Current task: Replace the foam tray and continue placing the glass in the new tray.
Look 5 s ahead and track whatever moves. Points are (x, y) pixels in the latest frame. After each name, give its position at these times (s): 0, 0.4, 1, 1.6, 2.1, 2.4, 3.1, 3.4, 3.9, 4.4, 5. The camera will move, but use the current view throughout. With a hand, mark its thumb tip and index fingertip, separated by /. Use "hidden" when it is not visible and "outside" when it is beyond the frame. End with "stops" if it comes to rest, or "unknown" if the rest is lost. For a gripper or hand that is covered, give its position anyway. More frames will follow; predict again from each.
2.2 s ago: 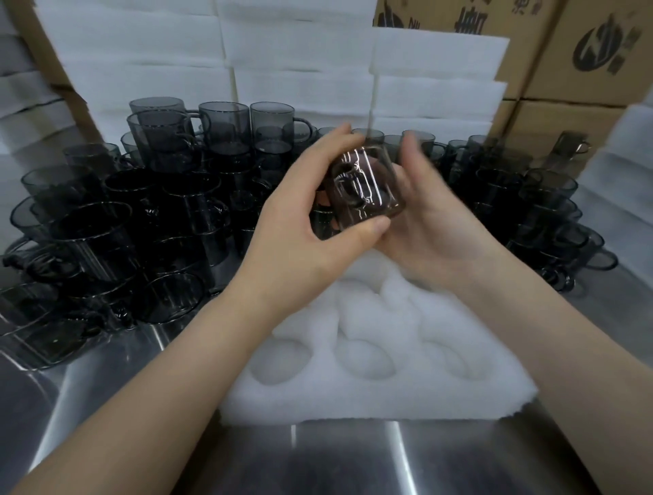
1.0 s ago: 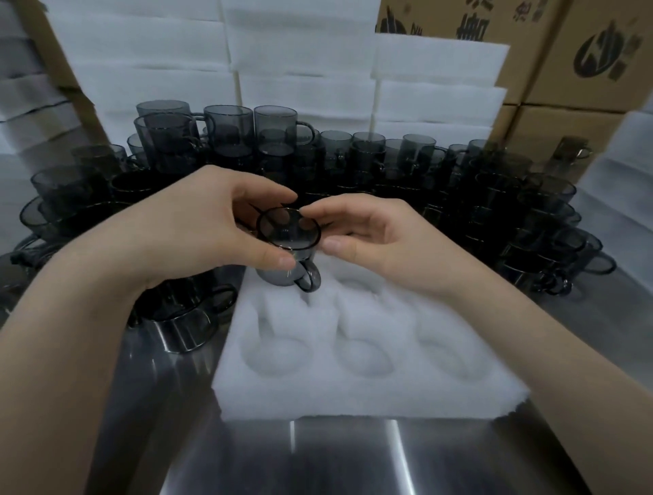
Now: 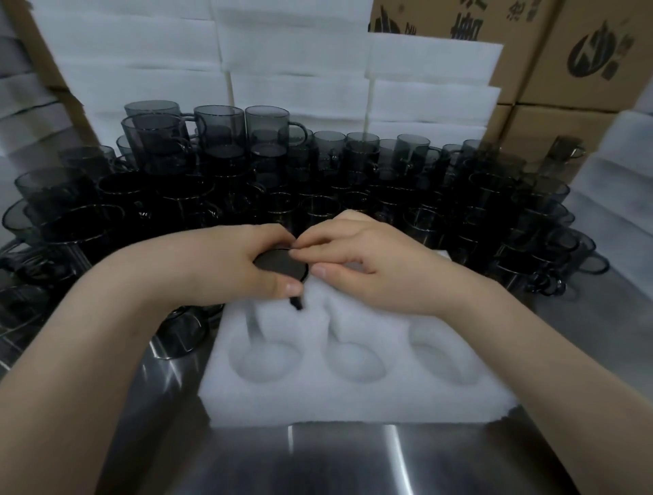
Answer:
small smoky glass mug: (282, 268) (288, 269) (294, 302) stops
small smoky glass mug: hidden hidden hidden (341, 193) (350, 209) (360, 219) (350, 213) (358, 208) (366, 198) (350, 204) (332, 191)
left hand: (320, 287)/(317, 255) (307, 285)/(308, 253) (359, 220)/(358, 204) (369, 227)/(352, 173) (374, 240)/(365, 182) (369, 253)/(364, 192) (370, 246)/(361, 181) (362, 244)/(367, 171) (354, 197)/(364, 184) (364, 242)/(357, 167) (348, 230)/(340, 150)
right hand: (315, 263)/(293, 254) (328, 244)/(310, 247) (407, 208)/(412, 222) (362, 199)/(364, 206) (342, 216)/(361, 185) (362, 166)/(382, 193) (338, 201)/(376, 192) (382, 154)/(374, 183) (398, 158)/(379, 175) (371, 165)/(411, 205) (385, 163)/(380, 181)

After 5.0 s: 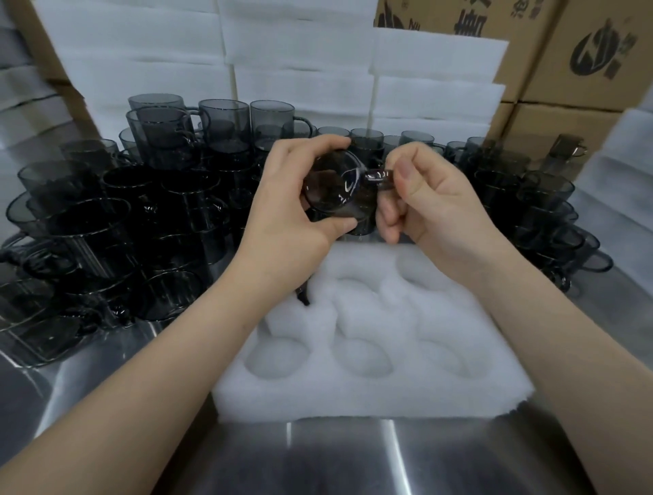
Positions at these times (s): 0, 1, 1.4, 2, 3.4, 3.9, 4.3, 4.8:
small smoky glass mug: (340, 186) (372, 208) (376, 196) (366, 201) (346, 181) (365, 197) (365, 198) (391, 200)
left hand: (355, 226)/(348, 144) (367, 243)/(367, 166) (376, 235)/(362, 158) (389, 230)/(373, 162) (370, 197)/(340, 150) (382, 224)/(372, 144) (394, 225)/(378, 139) (383, 243)/(403, 151)
right hand: (395, 158)/(389, 176) (351, 207)/(386, 177) (393, 156)/(380, 169) (411, 142)/(371, 169) (409, 140)/(368, 151) (350, 185)/(350, 152) (385, 153)/(352, 150) (396, 144)/(359, 152)

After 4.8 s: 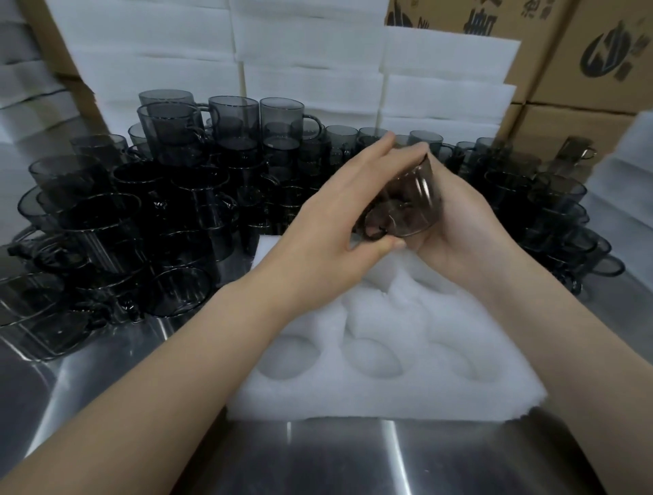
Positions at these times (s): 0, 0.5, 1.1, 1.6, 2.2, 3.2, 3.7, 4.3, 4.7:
small smoky glass mug: (403, 200) (385, 207) (393, 207) (401, 237) (362, 197) (356, 184) (362, 199) (370, 251) (369, 256)
left hand: (394, 243)/(417, 150) (400, 239)/(389, 148) (421, 259)/(418, 148) (399, 259)/(435, 167) (332, 226)/(367, 169) (387, 219)/(366, 145) (356, 232)/(396, 158) (320, 210)/(352, 206) (322, 211)/(352, 209)
right hand: (409, 143)/(370, 151) (395, 153)/(357, 180) (393, 155)/(350, 163) (378, 171)/(364, 160) (383, 176)/(384, 206) (408, 158)/(394, 187) (370, 195)/(384, 170) (355, 258)/(345, 221) (345, 274)/(329, 237)

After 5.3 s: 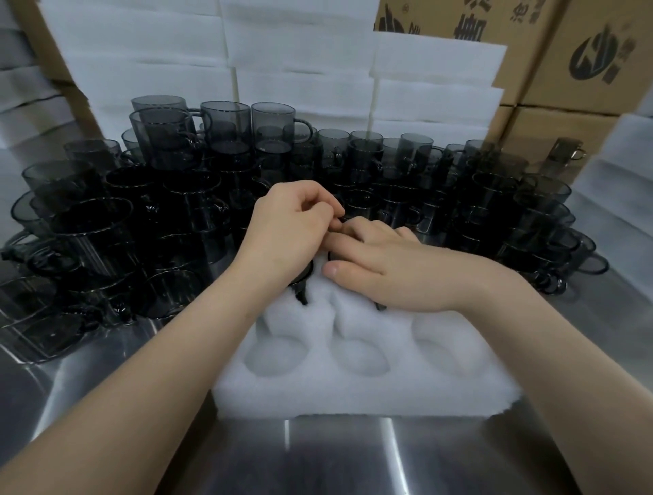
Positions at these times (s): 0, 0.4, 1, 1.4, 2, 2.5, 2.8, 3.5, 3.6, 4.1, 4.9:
small smoky glass mug: (367, 280) (353, 250) (358, 269) (356, 267) (354, 259) (357, 261) stops
small smoky glass mug: hidden hidden hidden hidden hidden hidden hidden hidden hidden (484, 195) (345, 205)
left hand: (317, 212)/(347, 212) (319, 214)/(348, 215) (318, 215)/(347, 217) (322, 215)/(349, 217) (319, 218)/(347, 222) (321, 217)/(348, 223) (319, 214)/(347, 216) (332, 225)/(350, 237) (336, 224)/(349, 238) (367, 239)/(340, 246) (378, 230)/(351, 183)
right hand: (325, 261)/(298, 241) (325, 264)/(303, 241) (361, 293)/(328, 249) (355, 292)/(326, 244) (358, 274)/(375, 275) (362, 269)/(349, 253) (355, 286)/(327, 242) (350, 283)/(334, 254) (370, 204)/(366, 204) (490, 198)/(479, 201) (352, 211)/(339, 185)

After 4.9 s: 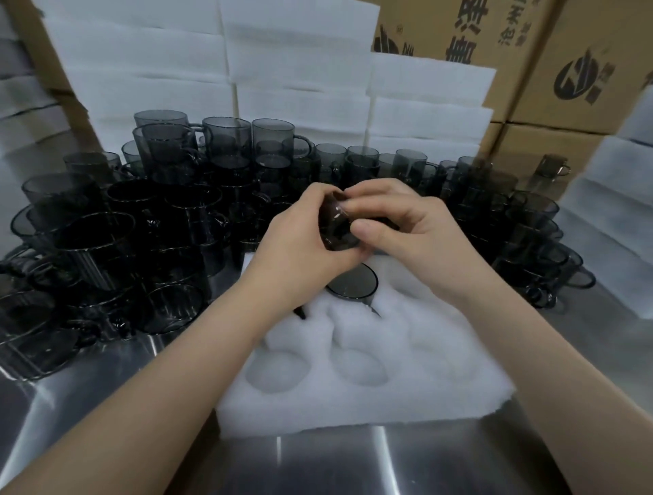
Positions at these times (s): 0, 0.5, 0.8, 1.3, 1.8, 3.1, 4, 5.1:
small smoky glass mug: (345, 221) (357, 227) (366, 233) (342, 216) (366, 225) (343, 202) (351, 212) (372, 240)
left hand: (376, 246)/(350, 200) (367, 263)/(368, 203) (383, 271)/(378, 202) (382, 248)/(363, 193) (392, 264)/(381, 196) (340, 199)/(336, 182) (359, 242)/(357, 161) (382, 268)/(397, 185)
right hand: (352, 227)/(339, 202) (342, 231)/(367, 206) (365, 183)/(387, 209) (360, 245)/(358, 199) (377, 177)/(388, 209) (389, 176)/(378, 215) (359, 205)/(337, 183) (373, 197)/(351, 215)

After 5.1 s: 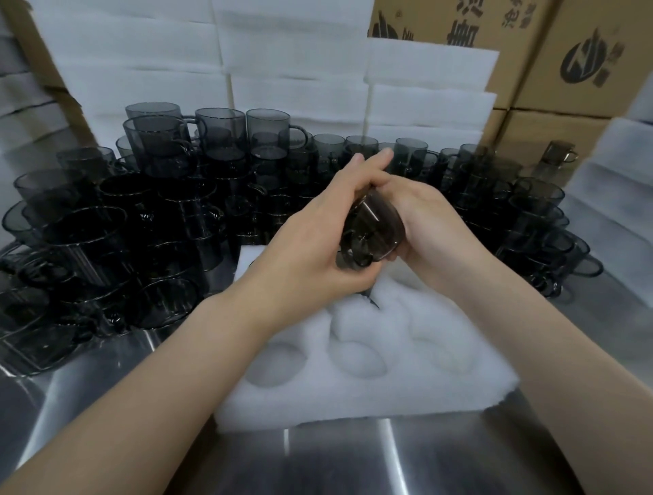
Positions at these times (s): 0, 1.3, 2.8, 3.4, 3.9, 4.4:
small smoky glass mug: (369, 230) (365, 208) (377, 231) (367, 210) (357, 205) (341, 183)
left hand: (380, 258)/(393, 171) (379, 249)/(381, 154) (376, 267)/(397, 187) (393, 256)/(380, 167) (396, 246)/(378, 160) (379, 204)/(347, 157)
right hand: (370, 186)/(348, 205) (375, 158)/(329, 167) (362, 187)/(357, 187) (370, 169)/(332, 174) (387, 158)/(340, 174) (368, 197)/(334, 164)

